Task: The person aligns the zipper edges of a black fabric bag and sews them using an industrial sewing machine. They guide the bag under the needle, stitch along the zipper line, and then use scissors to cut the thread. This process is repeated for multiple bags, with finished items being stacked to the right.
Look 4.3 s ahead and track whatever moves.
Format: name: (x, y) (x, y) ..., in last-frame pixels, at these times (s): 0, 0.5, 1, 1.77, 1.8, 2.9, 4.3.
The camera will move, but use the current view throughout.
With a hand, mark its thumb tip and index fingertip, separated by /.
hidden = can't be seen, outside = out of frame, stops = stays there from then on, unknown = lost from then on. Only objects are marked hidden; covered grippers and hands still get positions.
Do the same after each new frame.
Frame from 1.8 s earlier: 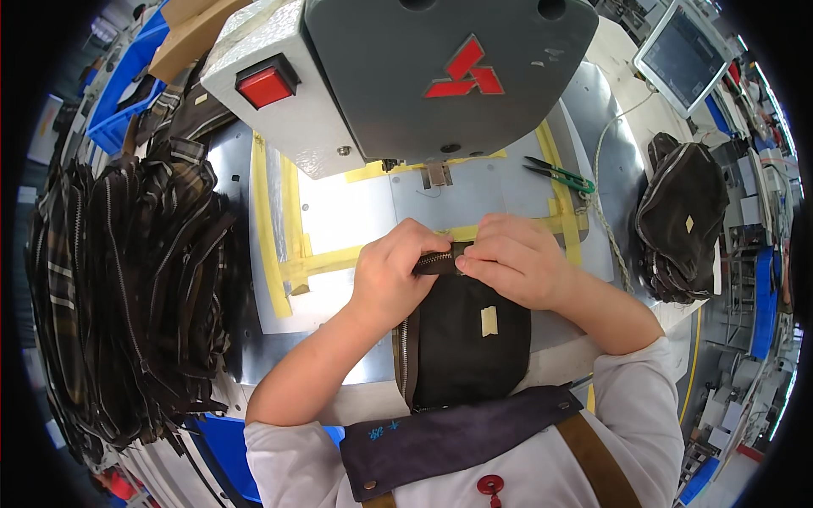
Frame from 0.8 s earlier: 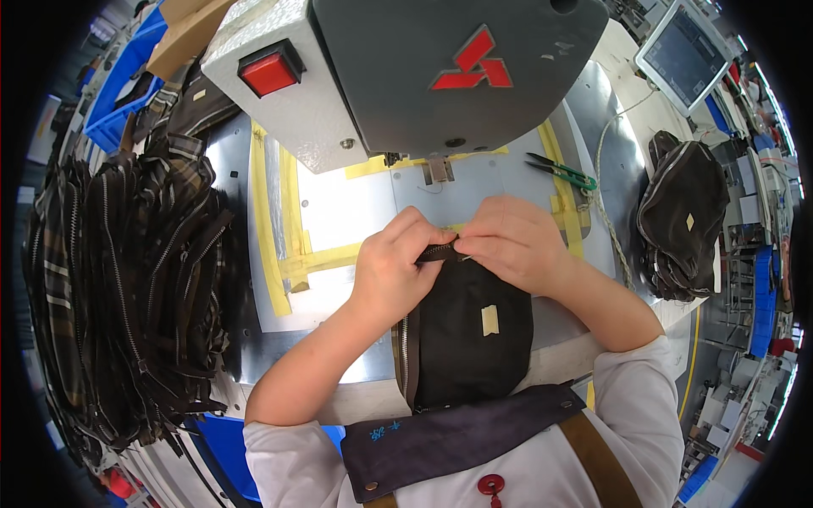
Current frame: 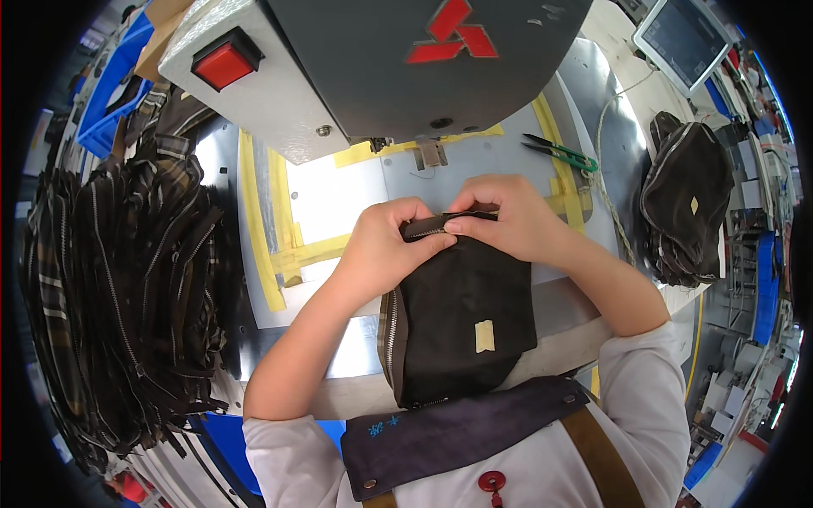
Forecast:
black zippered fabric bag: (457, 311) (457, 311) (461, 310) (460, 284) (460, 281) (462, 269) (468, 271)
left hand: (448, 239)/(427, 238) (445, 242)/(430, 243) (443, 238)/(428, 239) (413, 172)/(406, 169) (413, 169)/(407, 167) (399, 179)/(420, 167) (400, 185)/(419, 169)
right hand: (454, 227)/(458, 218) (456, 228)/(458, 222) (452, 226)/(454, 219) (441, 170)/(448, 164) (443, 167)/(449, 160) (442, 153)/(444, 151) (444, 145)/(447, 142)

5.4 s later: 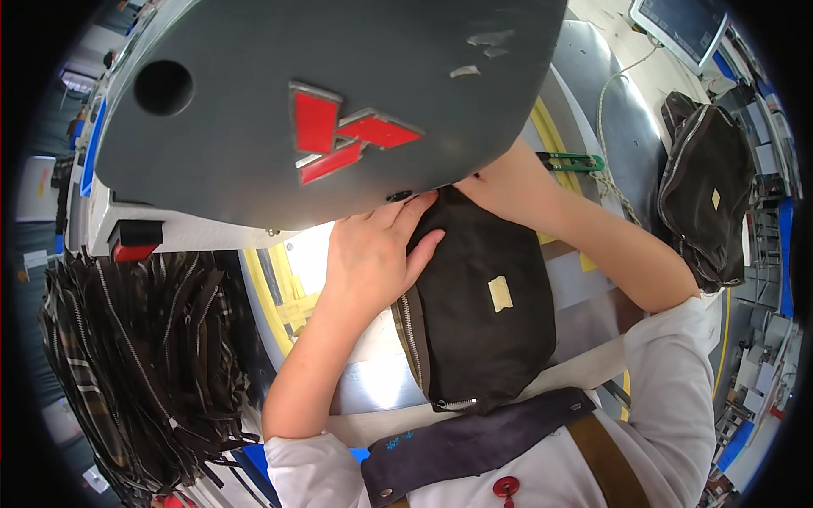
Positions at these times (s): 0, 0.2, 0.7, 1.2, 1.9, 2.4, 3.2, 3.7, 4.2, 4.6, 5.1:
left hand: (432, 233)/(429, 195) (432, 233)/(430, 194) (423, 243)/(430, 206) (383, 223)/(404, 204) (385, 225)/(422, 200) (387, 214)/(412, 198) (388, 219)/(410, 203) (380, 222)/(407, 201) (381, 216)/(405, 193) (382, 210)/(404, 189) (385, 225)/(418, 200)
right hand: (449, 170)/(450, 164) (459, 175)/(454, 167) (458, 207)/(451, 190) (458, 216)/(444, 193) (454, 216)/(448, 202) (456, 212)/(449, 198) (459, 205)/(448, 184) (460, 200)/(450, 182) (458, 189)/(443, 171) (457, 187)/(442, 167) (463, 200)/(447, 177)

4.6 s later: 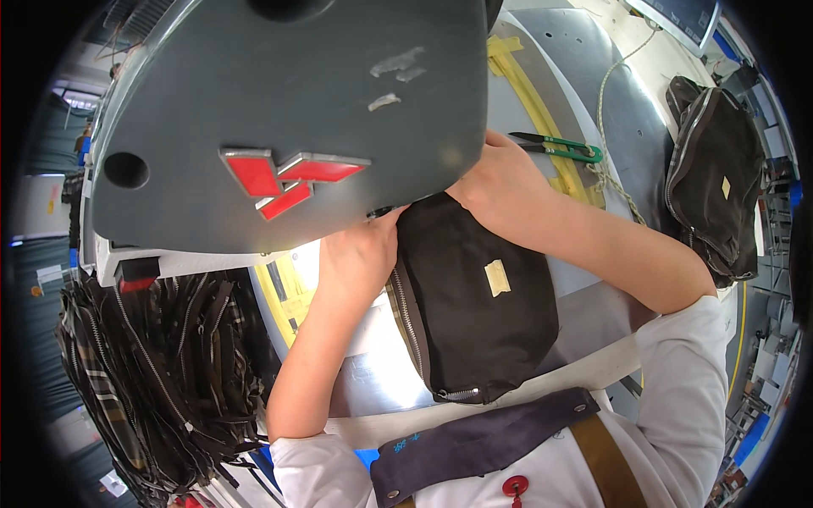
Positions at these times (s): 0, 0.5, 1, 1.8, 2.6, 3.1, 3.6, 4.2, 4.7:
black zippered fabric bag: (475, 297) (476, 302) (476, 306) (470, 294) (488, 291) (477, 366) (473, 367) (475, 379) (498, 416)
green thread snips: (558, 146) (558, 146) (558, 146) (558, 146) (558, 146) (558, 146) (490, 245) (470, 266) (512, 256)
left hand: (381, 215)/(402, 193) (385, 230)/(416, 203) (387, 238)/(419, 212) (384, 212)/(413, 193) (407, 220)/(427, 208) (431, 317)/(437, 286) (430, 314)/(445, 288) (441, 322)/(444, 311) (457, 361)/(447, 376)
right hand: (455, 188)/(438, 170) (461, 202)/(444, 179) (460, 206)/(444, 184) (449, 183)/(438, 166) (471, 193)/(453, 173) (525, 239)/(516, 213) (498, 249)/(500, 223) (477, 274)/(475, 246) (520, 372)/(508, 378)

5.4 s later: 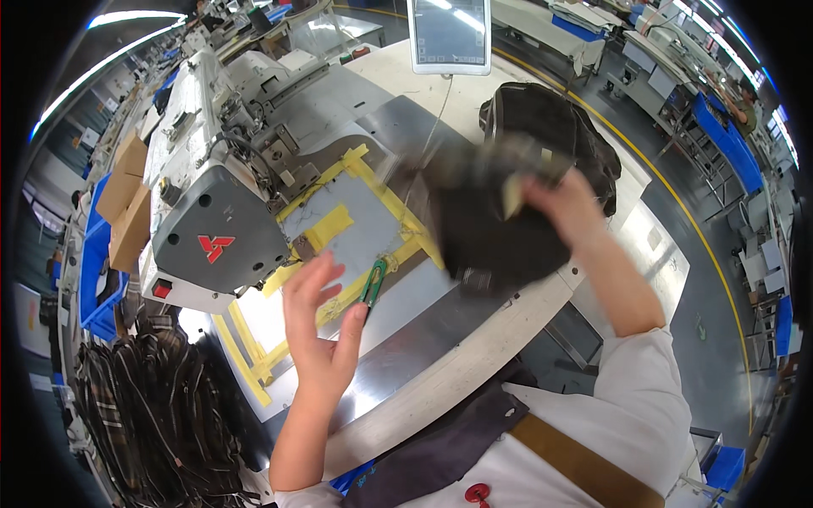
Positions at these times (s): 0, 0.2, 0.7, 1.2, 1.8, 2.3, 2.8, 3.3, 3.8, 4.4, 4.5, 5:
black zippered fabric bag: (495, 218) (548, 138) stops
black zippered fabric bag: hidden hidden hidden hidden (68, 418) (334, 385) (400, 350) (406, 341) (376, 350) (375, 361) (362, 362) (361, 363)
green thread snips: (371, 287) (371, 287) (374, 289) (425, 187) (416, 207) stops
left hand: (361, 306)/(330, 261) (380, 319)/(368, 286) (381, 362)/(374, 340) (90, 452)/(85, 451) unknown
right hand: (515, 184)/(505, 178) (574, 131)/(574, 128) (417, 257)/(397, 251) (451, 184)/(437, 177) (418, 216)/(404, 205) (360, 337)/(327, 316) (382, 312)/(394, 307) (340, 288)/(344, 285) (329, 286)/(331, 280) (333, 294)/(333, 284) (329, 286)/(329, 281) (325, 293)/(327, 292)

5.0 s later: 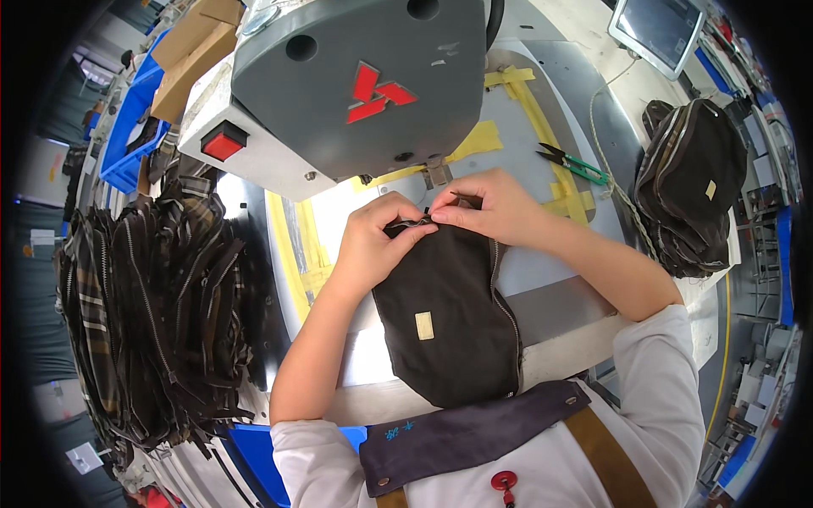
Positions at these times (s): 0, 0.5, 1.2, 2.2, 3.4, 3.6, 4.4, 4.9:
right hand: (440, 218)/(437, 215) (439, 229)/(445, 221) (440, 214)/(444, 209) (445, 218)/(449, 212) (448, 208)/(447, 206) (453, 209)/(445, 202) (442, 217)/(442, 218) (446, 223)/(449, 219)

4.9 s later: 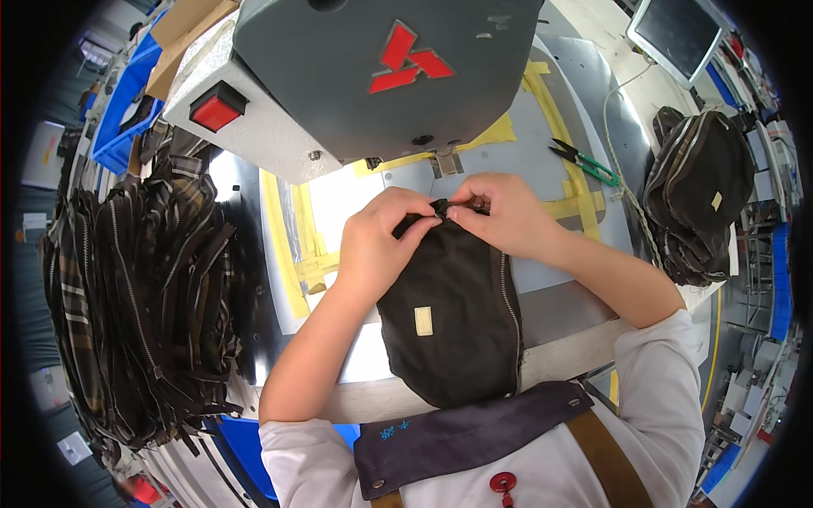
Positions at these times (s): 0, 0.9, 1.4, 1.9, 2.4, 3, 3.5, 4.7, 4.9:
black zippered fabric bag: (451, 314) (449, 314) (450, 308) (454, 309) (464, 300) (476, 279) (469, 271) stops
left hand: (431, 220)/(423, 213) (431, 221)/(423, 212) (423, 210)/(417, 204) (424, 208)/(418, 204) (433, 197)/(424, 193) (431, 184)/(419, 178) (431, 164)/(420, 150) (437, 206)/(431, 177) (436, 208)/(433, 179)
right hand: (452, 215)/(454, 211) (446, 213)/(450, 213) (447, 214)/(455, 208) (447, 212)/(453, 201) (463, 198)/(470, 191) (462, 169)/(467, 163) (466, 169)/(451, 160) (469, 163)/(463, 154) (465, 163)/(465, 155)

